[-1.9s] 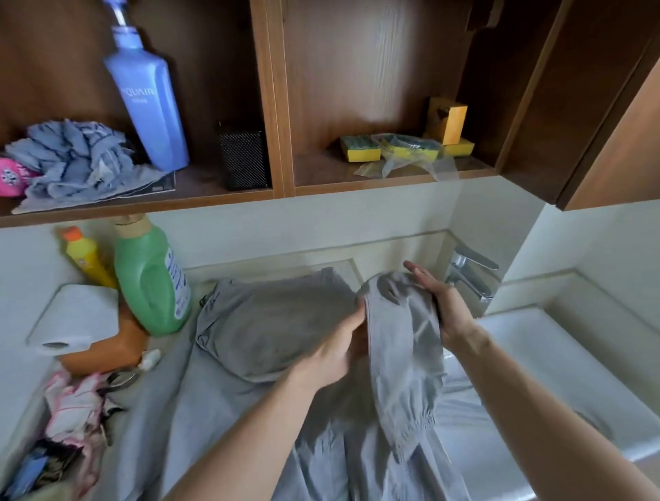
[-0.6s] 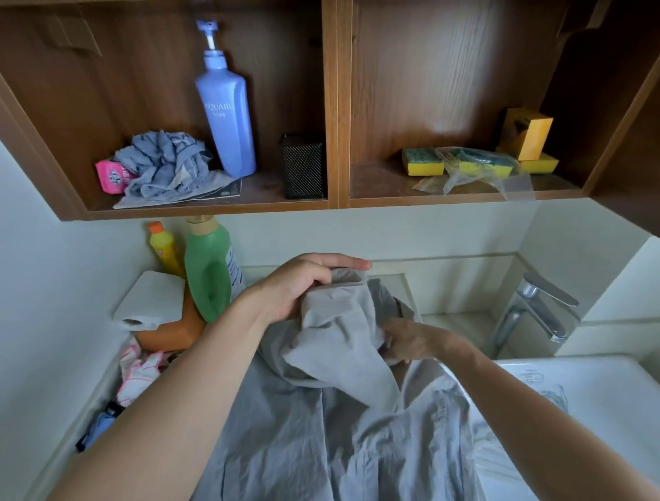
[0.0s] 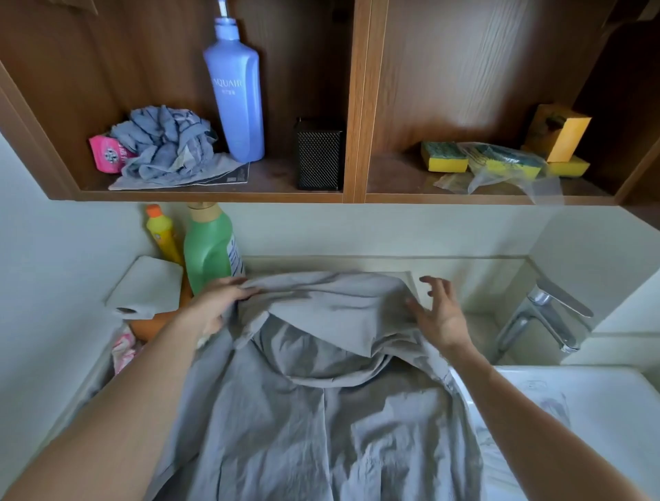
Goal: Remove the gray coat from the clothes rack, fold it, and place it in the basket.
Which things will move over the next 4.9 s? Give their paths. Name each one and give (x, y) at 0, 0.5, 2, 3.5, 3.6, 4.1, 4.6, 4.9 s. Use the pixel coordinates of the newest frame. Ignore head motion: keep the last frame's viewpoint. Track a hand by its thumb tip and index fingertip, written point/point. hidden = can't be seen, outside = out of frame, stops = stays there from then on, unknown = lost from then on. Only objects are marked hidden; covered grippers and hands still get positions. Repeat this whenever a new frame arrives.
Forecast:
gray coat: (325, 393) (324, 395) (329, 392) (313, 412) (311, 416) (312, 431) (321, 416) (298, 428)
left hand: (264, 290)/(254, 280) (229, 328)/(230, 317) (229, 343)/(240, 323) (162, 421)/(155, 429) (144, 407)/(137, 411) (211, 338)/(222, 343) (167, 400)/(177, 359) (160, 278)/(183, 272)
right hand: (406, 302)/(422, 282) (433, 336)/(425, 317) (411, 340)/(425, 322) (319, 375)/(326, 349) (328, 376)/(328, 348) (160, 413)/(163, 428) (231, 332)/(211, 331) (196, 323)/(240, 264)

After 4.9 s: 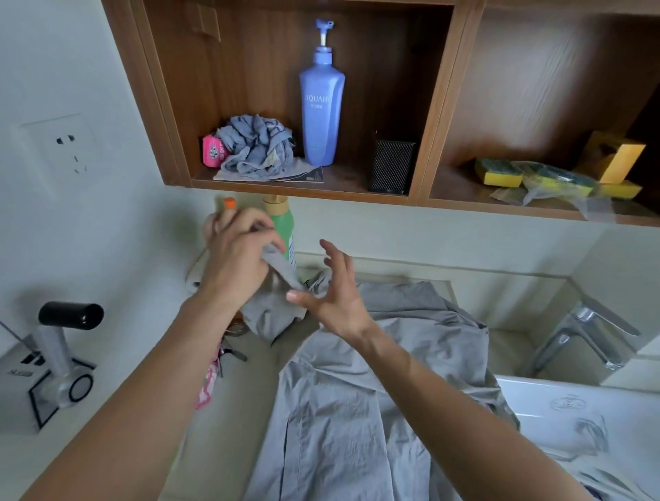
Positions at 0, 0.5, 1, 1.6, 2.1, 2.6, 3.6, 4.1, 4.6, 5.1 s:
gray coat: (366, 387) (374, 372) (390, 397) (387, 389) (394, 374) (369, 374) (390, 377) (389, 378) (374, 376) (375, 377)
left hand: (261, 250)/(280, 247) (304, 321)/(277, 278) (317, 347)/(302, 331) (302, 355)/(295, 331) (309, 344)/(304, 350) (296, 354)/(291, 358) (301, 305)/(306, 305) (328, 308)/(333, 290) (325, 340)/(319, 320) (333, 350)/(321, 329)
right hand: (288, 290)/(320, 247) (391, 234)/(387, 226) (486, 370)/(494, 376) (487, 369)/(504, 361) (322, 340)/(322, 317) (345, 292)/(352, 297) (447, 350)/(469, 353) (417, 319)/(417, 307) (433, 351)/(444, 337) (439, 345)/(449, 330)

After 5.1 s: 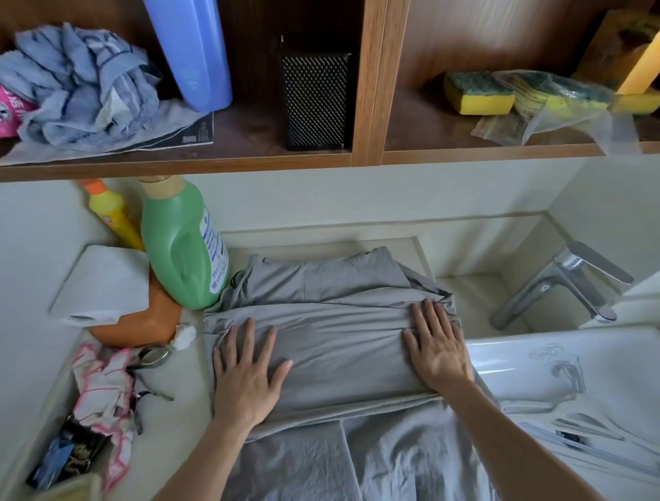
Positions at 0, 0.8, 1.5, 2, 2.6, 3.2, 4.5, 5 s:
gray coat: (340, 382) (338, 361) (356, 411) (357, 422) (347, 455) (354, 467) (340, 343) (348, 348)
left hand: (285, 361)/(268, 333) (290, 309)/(276, 284) (345, 441)/(330, 395) (240, 478)/(215, 455) outside outside/(279, 487) (267, 272)/(256, 252) (271, 253)/(261, 249)
right hand: (411, 328)/(421, 305) (399, 288)/(410, 270) (394, 387)/(394, 354) (392, 403)/(383, 371) (410, 451)/(401, 402) (489, 489)/(515, 468) (375, 258)/(382, 234) (390, 242)/(396, 235)

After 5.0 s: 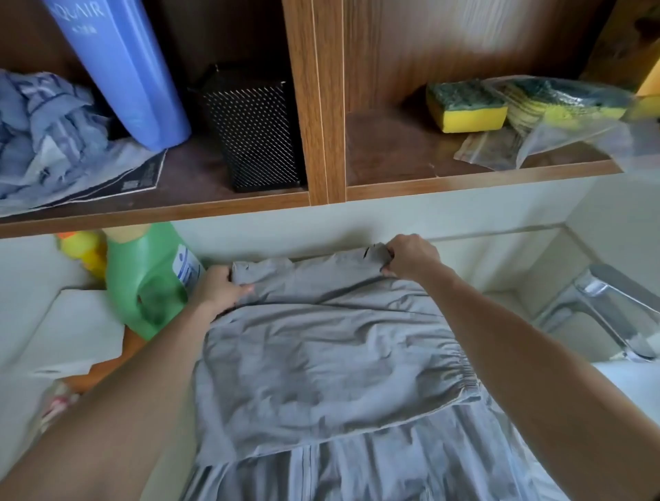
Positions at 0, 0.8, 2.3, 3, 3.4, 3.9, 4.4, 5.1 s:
gray coat: (340, 393) outside outside (332, 409) (342, 469) (349, 470) (345, 454) (342, 469)
left hand: (254, 287)/(245, 283) (222, 450)/(216, 432) (217, 440)/(203, 359) (186, 352)/(179, 341) (179, 479)/(182, 463) (252, 459)/(233, 415) (256, 435)/(221, 391) (225, 440)/(193, 429)
right hand: (384, 269)/(391, 261) (422, 423)/(425, 412) (396, 392)/(401, 342) (428, 303)/(430, 291) (490, 400)/(448, 365) (384, 423)/(371, 389) (425, 368)/(439, 337) (458, 388)/(483, 361)

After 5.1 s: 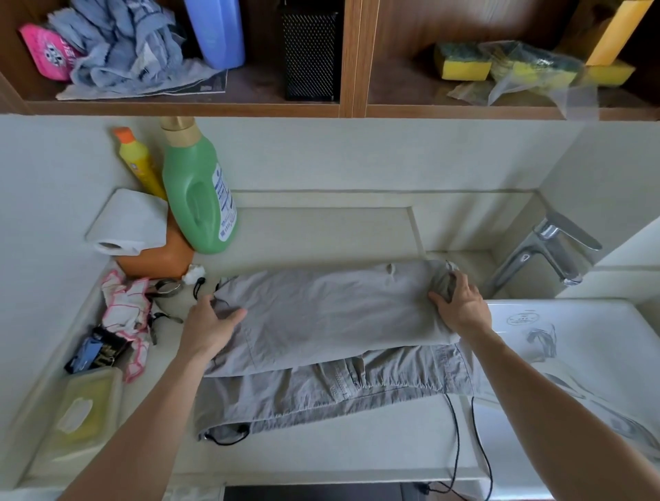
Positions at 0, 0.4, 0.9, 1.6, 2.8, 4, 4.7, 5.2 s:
gray coat: (335, 341) (339, 339) (332, 345) (340, 307) (336, 329) (326, 313) (324, 293) (350, 311)
left hand: (249, 309)/(222, 303) (249, 313)/(224, 294) (255, 311)/(252, 268) (229, 363)/(236, 348) (278, 333)/(256, 292) (337, 259)/(320, 199) (297, 184)/(312, 189) (311, 326)/(319, 290)
right hand: (430, 295)/(453, 280) (427, 298)/(449, 275) (399, 301)/(395, 265) (434, 308)/(409, 283) (415, 300)/(443, 286) (380, 273)/(392, 245) (356, 252)/(363, 215) (376, 264)/(394, 252)

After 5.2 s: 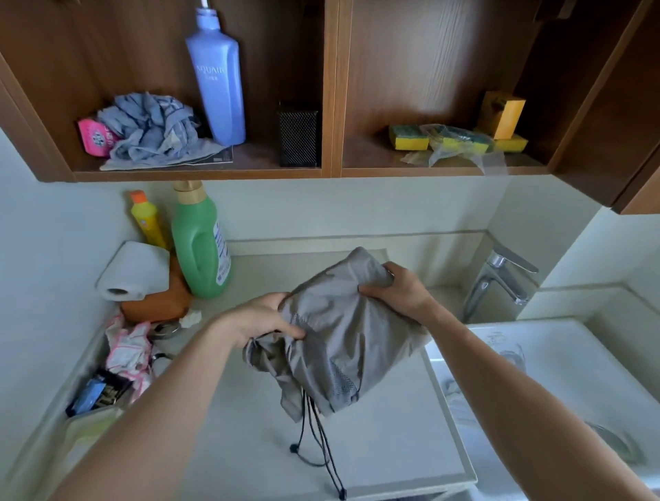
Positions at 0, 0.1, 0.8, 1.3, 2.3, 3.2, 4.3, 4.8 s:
gray coat: (338, 331) (337, 325) (343, 273) (454, 358) outside outside outside outside
left hand: (306, 342)/(311, 314) (301, 334)/(307, 308) (320, 285)/(315, 259) (418, 357)/(415, 320) outside outside outside outside
right hand: (358, 289)/(371, 281) (375, 272)/(377, 276) (358, 364)/(363, 354) (531, 378)/(497, 392) outside outside outside outside

